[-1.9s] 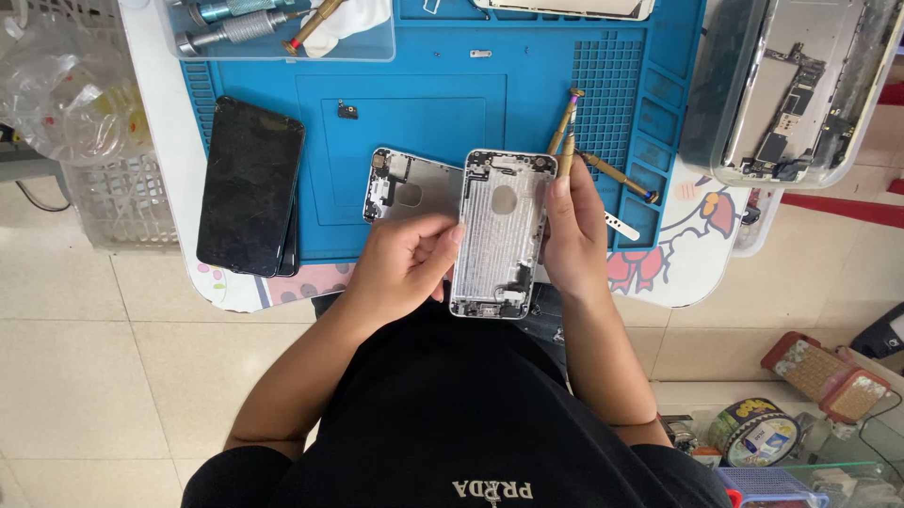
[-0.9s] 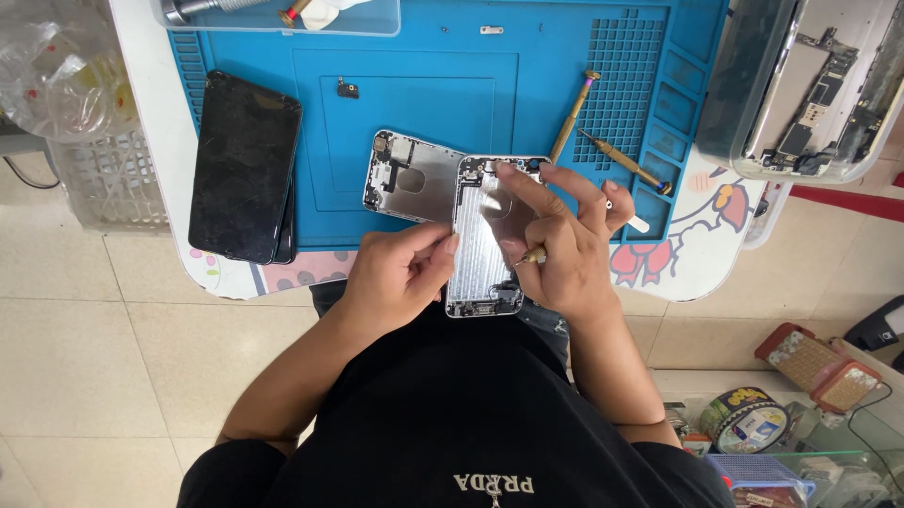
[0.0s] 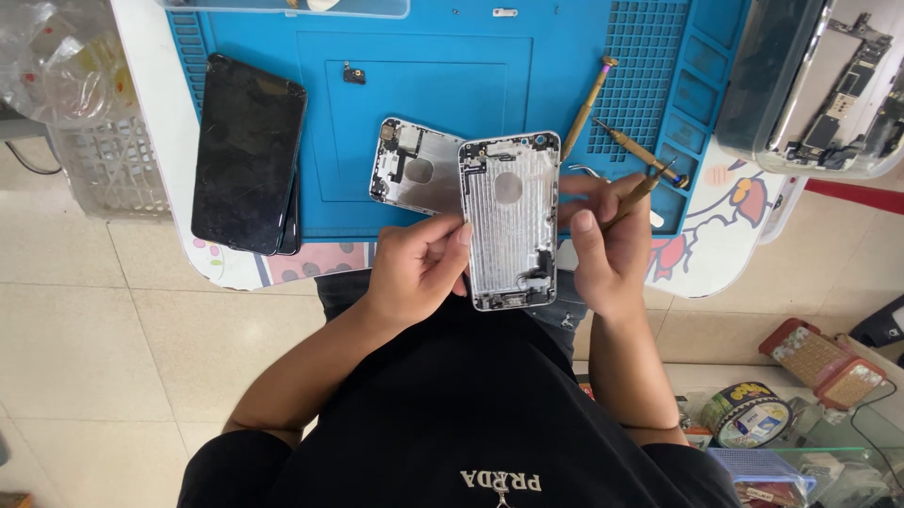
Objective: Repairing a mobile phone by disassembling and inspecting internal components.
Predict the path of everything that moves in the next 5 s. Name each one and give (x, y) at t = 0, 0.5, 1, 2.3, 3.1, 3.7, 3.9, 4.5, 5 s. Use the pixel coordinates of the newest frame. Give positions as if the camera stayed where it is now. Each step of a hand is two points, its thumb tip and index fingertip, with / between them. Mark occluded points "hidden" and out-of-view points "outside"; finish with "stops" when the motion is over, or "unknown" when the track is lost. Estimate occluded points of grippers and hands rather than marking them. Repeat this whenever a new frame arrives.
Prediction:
smaller ribbed silver phone housing: (510, 220) (574, 140) (608, 142) (517, 253) stops
larger silver phone housing: (427, 169) (427, 169) (427, 169) (460, 232) (531, 265) (500, 221) (529, 188) (504, 107) (516, 81)
gold precision screwdriver: (638, 193) (686, 117) (738, 124) (608, 190) (657, 165) (659, 12) (788, 47) (574, 160) (506, 173)
left hand: (468, 234)/(478, 230) (447, 254)/(428, 207) (461, 259)/(432, 120) (437, 257)/(383, 180) (422, 237)/(477, 228) (433, 164)/(548, 189) (461, 141)/(571, 148) (418, 72)/(520, 59) (422, 73)/(541, 70)
right hand: (581, 213)/(603, 210) (632, 119)/(660, 150) (674, 126)/(700, 155) (566, 194)/(590, 199) (600, 199)/(641, 210) (630, 71)/outside (802, 72)/(734, 56) (567, 175)/(602, 129) (542, 165)/(520, 147)

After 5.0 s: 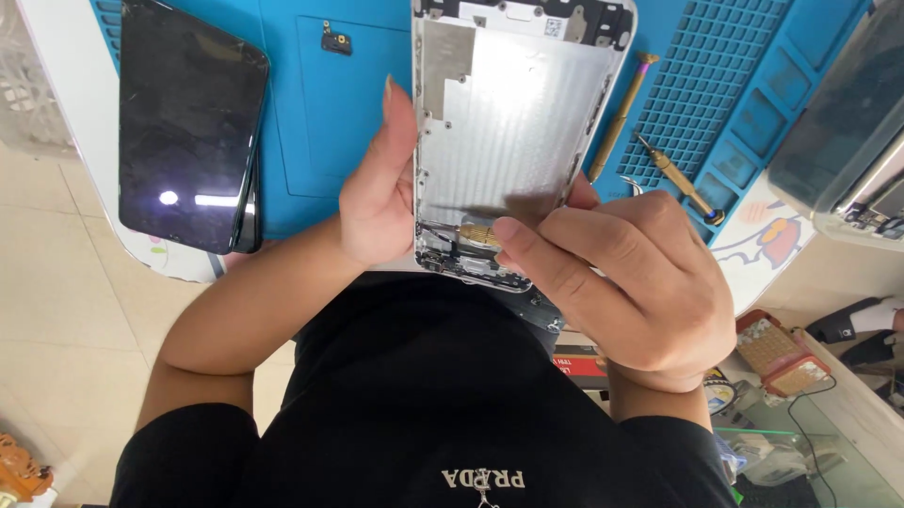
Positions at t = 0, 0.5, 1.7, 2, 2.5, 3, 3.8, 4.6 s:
gold precision screwdriver: (483, 236) (482, 227) (480, 222) (483, 220) (481, 224) (483, 219) (479, 218) (474, 220)
left hand: (386, 87)/(544, 89) (393, 106)/(516, 102) (395, 105)/(505, 94) (400, 104)/(485, 96) (398, 103)/(491, 95) (401, 102)/(505, 92) (398, 102)/(495, 86) (396, 100)/(500, 92)
right hand: (529, 225)/(503, 214) (503, 243)/(500, 219) (502, 238)/(500, 215) (504, 236)/(503, 216) (503, 247)/(501, 224) (504, 238)/(507, 218) (500, 237)/(502, 215) (493, 238)/(494, 217)

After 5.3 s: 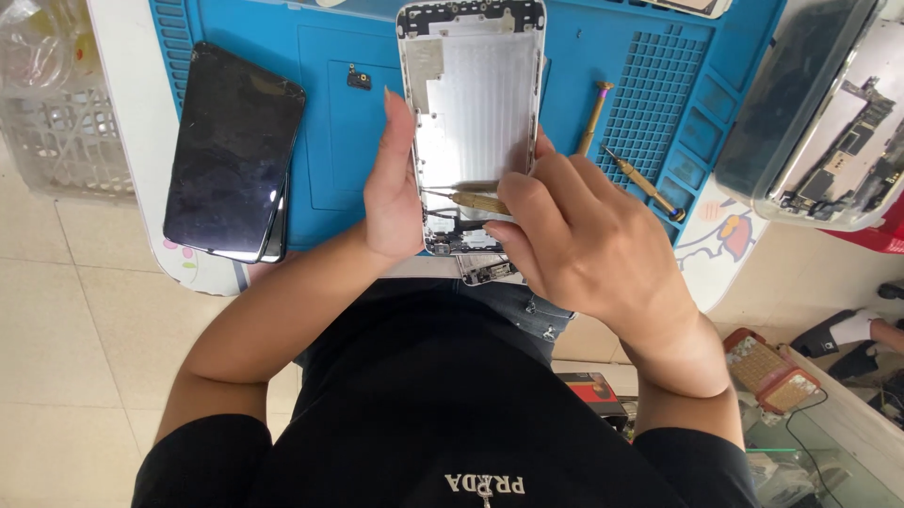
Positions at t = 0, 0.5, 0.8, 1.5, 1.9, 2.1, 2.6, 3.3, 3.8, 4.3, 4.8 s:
larger silver phone housing: (475, 127) (453, 136) (448, 133) (469, 123) (464, 119) (463, 118) (472, 121) (464, 126) (454, 119) (458, 120) (495, 154)
gold precision screwdriver: (483, 202) (456, 211) (452, 209) (456, 202) (456, 197) (467, 196) (464, 196) (465, 202) (458, 193) (458, 191) (478, 221)
left hand: (383, 96)/(495, 99) (356, 102)/(498, 118) (348, 101)/(493, 124) (381, 102)/(476, 100) (377, 105)/(442, 80) (373, 105)/(440, 85) (388, 109)/(450, 84) (366, 103)/(495, 128) (359, 101)/(494, 108) (369, 101)/(495, 104) (413, 132)/(508, 133)
right hand: (488, 220)/(515, 187) (463, 232)/(492, 219) (461, 226)/(479, 203) (459, 220)/(479, 192) (472, 216)/(469, 192) (455, 237)/(468, 169) (478, 210)/(476, 194) (463, 239)/(481, 186) (461, 216)/(473, 181) (462, 210)/(470, 176) (487, 236)/(492, 210)

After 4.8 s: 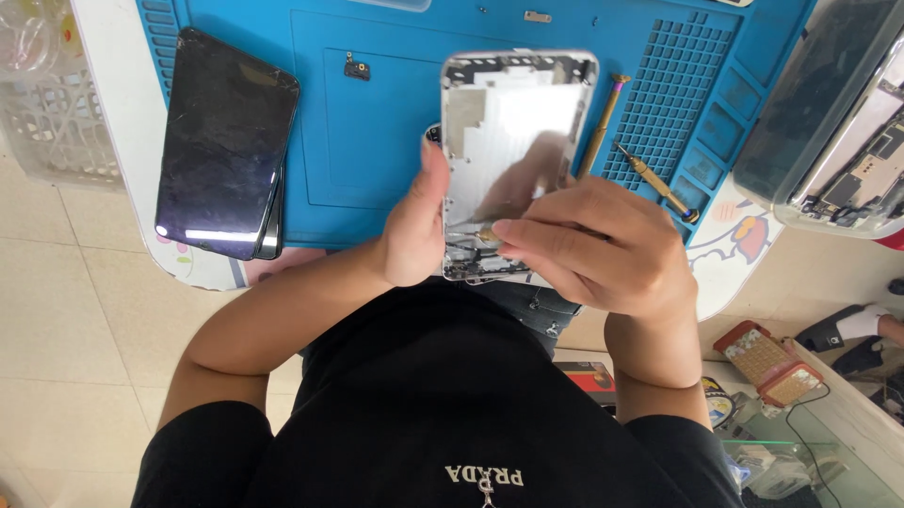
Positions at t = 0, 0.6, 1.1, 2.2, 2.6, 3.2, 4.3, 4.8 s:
larger silver phone housing: (508, 162) (566, 203) (571, 229) (548, 189) (540, 180) stops
gold precision screwdriver: (489, 236) (554, 274) (593, 324) (528, 266) (525, 251) stops
left hand: (422, 138)/(523, 138) (517, 160)/(600, 183) (525, 183)/(581, 201) (466, 161)/(581, 169) (458, 160)/(533, 156) stops
right hand: (497, 250)/(504, 225) (555, 288)/(578, 266) (581, 336)/(596, 294) (545, 283)/(553, 257) (542, 268)/(546, 247) (547, 268)/(547, 247) (542, 264)/(546, 245) (544, 260)/(547, 243)

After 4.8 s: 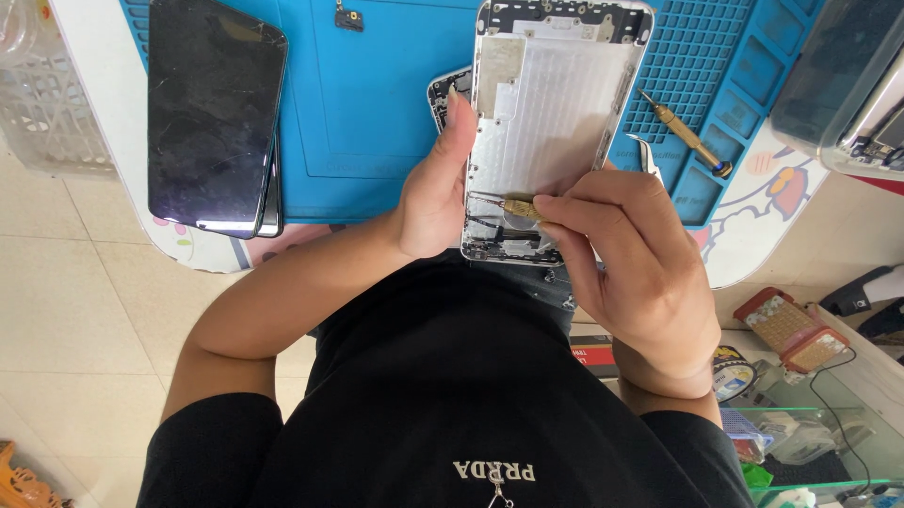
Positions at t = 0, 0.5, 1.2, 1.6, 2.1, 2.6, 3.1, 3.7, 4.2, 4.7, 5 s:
larger silver phone housing: (547, 130) (548, 132) (527, 119) (505, 108) (509, 114) (510, 114) (514, 115) (325, 116) (196, 170) (260, 200) (261, 206)
gold precision screwdriver: (523, 209) (523, 210) (504, 196) (485, 191) (486, 195) (505, 193) (536, 196) (504, 180) hidden hidden hidden
left hand: (450, 104)/(534, 97) (452, 107)/(535, 95) (431, 89)/(498, 75) (406, 81)/(512, 84) (409, 90)/(497, 82) (412, 91)/(503, 78) (418, 87)/(514, 86) (180, 108)/(356, 83) (69, 195)/(226, 110) (146, 194)/(285, 133) (146, 201)/(287, 139)
right hand: (548, 220)/(550, 199) (547, 222)/(548, 201) (528, 219)/(522, 178) (502, 214)/(503, 175) (496, 209)/(498, 187) (507, 205)/(494, 179) (509, 199)/(488, 181) (516, 190)/(520, 167) (391, 177)/(369, 144) (419, 174)/(368, 134) (414, 182)/(365, 134)

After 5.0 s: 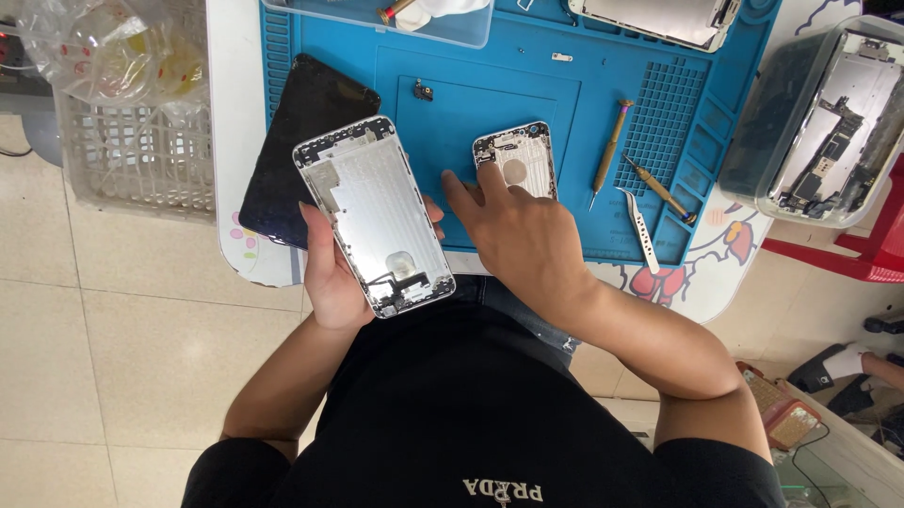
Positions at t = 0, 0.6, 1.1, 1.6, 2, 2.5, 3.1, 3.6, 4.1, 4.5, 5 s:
larger silver phone housing: (374, 216) (367, 214) (362, 209) (365, 208) (450, 169) (504, 180) (506, 166) stops
gold precision screwdriver: hidden hidden hidden (495, 201) (514, 254) (498, 246) (493, 232) (491, 230) (490, 233) (491, 232) (499, 230)
left hand: (296, 203)/(400, 170) (285, 202)/(390, 166) (280, 204)/(384, 163) (288, 204)/(386, 166) (371, 154)/(485, 139) (430, 149)/(518, 160) (431, 140)/(535, 143) (433, 141)/(533, 142) (430, 141)/(534, 141) (430, 138)/(532, 141) (425, 137)/(520, 136)
right hand: (483, 209)/(452, 172) (514, 209)/(461, 160) (502, 217)/(449, 174) (518, 208)/(484, 153) (525, 253)/(522, 240) (535, 281)/(513, 243) (531, 255)/(507, 226) (531, 252)/(504, 221) (520, 252)/(501, 227) (522, 249)/(502, 227) (524, 247)/(501, 217)

